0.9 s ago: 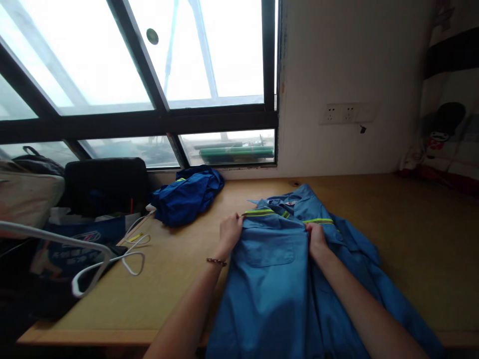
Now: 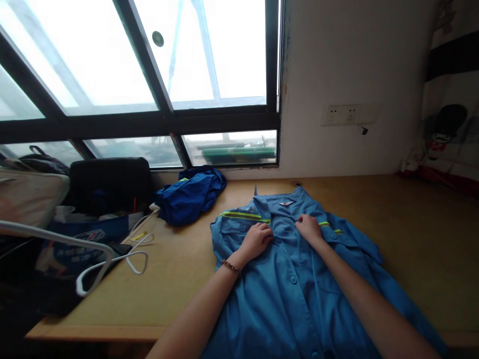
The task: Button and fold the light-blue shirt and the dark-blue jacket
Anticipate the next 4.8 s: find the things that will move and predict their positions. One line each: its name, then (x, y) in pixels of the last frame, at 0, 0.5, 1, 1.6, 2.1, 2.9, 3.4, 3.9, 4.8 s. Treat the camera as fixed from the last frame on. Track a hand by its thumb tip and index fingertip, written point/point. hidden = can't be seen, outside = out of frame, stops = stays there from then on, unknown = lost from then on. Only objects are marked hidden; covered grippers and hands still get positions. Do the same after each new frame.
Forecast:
left hand: (273, 237)/(274, 238) (267, 227)/(270, 222) (272, 223)/(268, 223) (274, 222)/(269, 221) (273, 218)/(270, 219) (274, 217)/(271, 217) (272, 217)/(270, 219) (270, 217)/(264, 213) (271, 219)/(263, 213)
right hand: (298, 220)/(297, 221) (281, 230)/(286, 223) (284, 229)/(283, 224) (285, 232)/(283, 233) (278, 215)/(271, 213) (279, 215)/(273, 216) (272, 224)/(272, 219) (277, 218)/(274, 217) (277, 217)/(270, 212)

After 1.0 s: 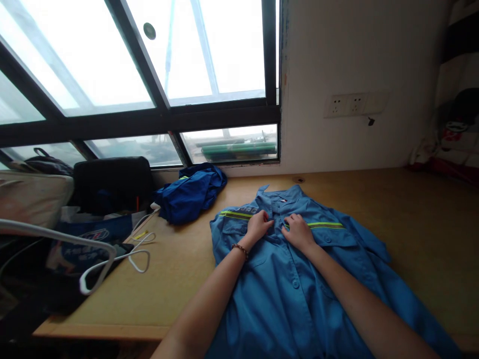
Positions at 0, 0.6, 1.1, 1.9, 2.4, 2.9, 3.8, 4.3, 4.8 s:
left hand: (273, 221)/(269, 220) (274, 219)/(269, 219) (274, 215)/(271, 216) (275, 214)/(271, 214) (272, 214)/(270, 216) (271, 214)/(264, 210) (271, 216)/(264, 210) (276, 219)/(269, 213) (275, 211)/(272, 207)
right hand: (285, 226)/(284, 222) (286, 229)/(284, 230) (278, 212)/(272, 210) (280, 212)/(273, 213) (272, 221)/(273, 216) (277, 215)/(275, 214) (277, 215)/(271, 209) (279, 211)/(281, 222) (279, 222)/(277, 222)

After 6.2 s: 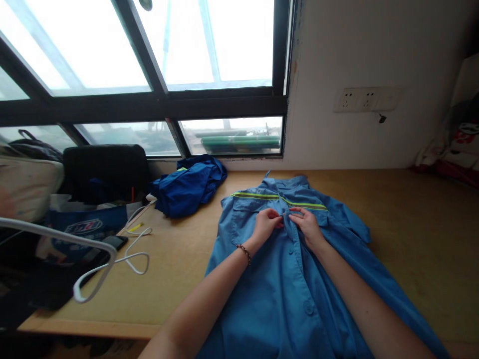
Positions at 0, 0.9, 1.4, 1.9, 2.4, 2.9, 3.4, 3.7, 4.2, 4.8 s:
left hand: (284, 218)/(280, 218) (285, 216)/(281, 219) (282, 217)/(275, 212) (283, 219)/(278, 212) (279, 203)/(278, 194) (287, 230)/(290, 223) (286, 237)/(286, 236) (280, 234)/(280, 233) (286, 234)/(286, 237) (286, 233)/(283, 229)
right hand: (289, 216)/(290, 210) (285, 218)/(285, 215) (283, 216)/(286, 213) (290, 212)/(291, 213) (286, 239)/(289, 233) (289, 225)/(290, 227) (293, 221)/(292, 222) (287, 230)/(287, 228) (289, 228)/(286, 227) (288, 226)/(287, 223)

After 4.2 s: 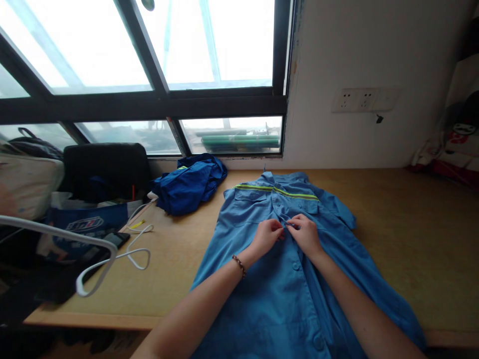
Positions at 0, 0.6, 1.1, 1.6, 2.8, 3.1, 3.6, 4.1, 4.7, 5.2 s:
light-blue shirt: (293, 255) (293, 256) (294, 256) (293, 256) (291, 256) (291, 255) (288, 249) stops
left hand: (286, 230)/(285, 232) (286, 228)/(283, 225) (284, 225)/(283, 225) (280, 225)/(274, 222) (283, 229)/(275, 219) (281, 226)/(275, 219) (271, 207)/(271, 201) (279, 230)/(279, 224) (269, 244)/(269, 239) (278, 229)/(274, 230)
right hand: (289, 224)/(285, 224) (287, 222)/(286, 219) (287, 225)/(284, 221) (281, 229)/(283, 223) (284, 221)/(283, 225) (289, 216)/(286, 223) (281, 252)/(282, 234) (286, 228)/(284, 225) (276, 232)/(276, 232) (283, 225)/(282, 222)

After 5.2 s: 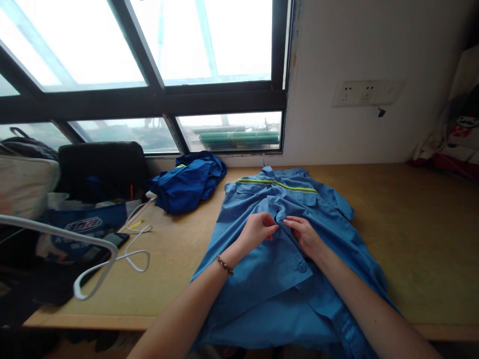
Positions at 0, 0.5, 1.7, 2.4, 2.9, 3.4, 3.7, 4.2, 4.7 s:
left hand: (279, 227)/(275, 228) (282, 229)/(278, 225) (275, 224)/(277, 223) (278, 224)/(274, 223) (276, 222)/(269, 217) (279, 223)/(272, 220) (263, 213)/(256, 213) (274, 220)/(268, 223) (275, 231)/(280, 225)
right hand: (285, 223)/(283, 220) (288, 223)/(283, 217) (285, 224)/(280, 227) (279, 229)/(281, 228) (280, 222)/(282, 224) (283, 220)/(285, 229) (273, 256)/(275, 241) (278, 240)/(276, 239) unknown

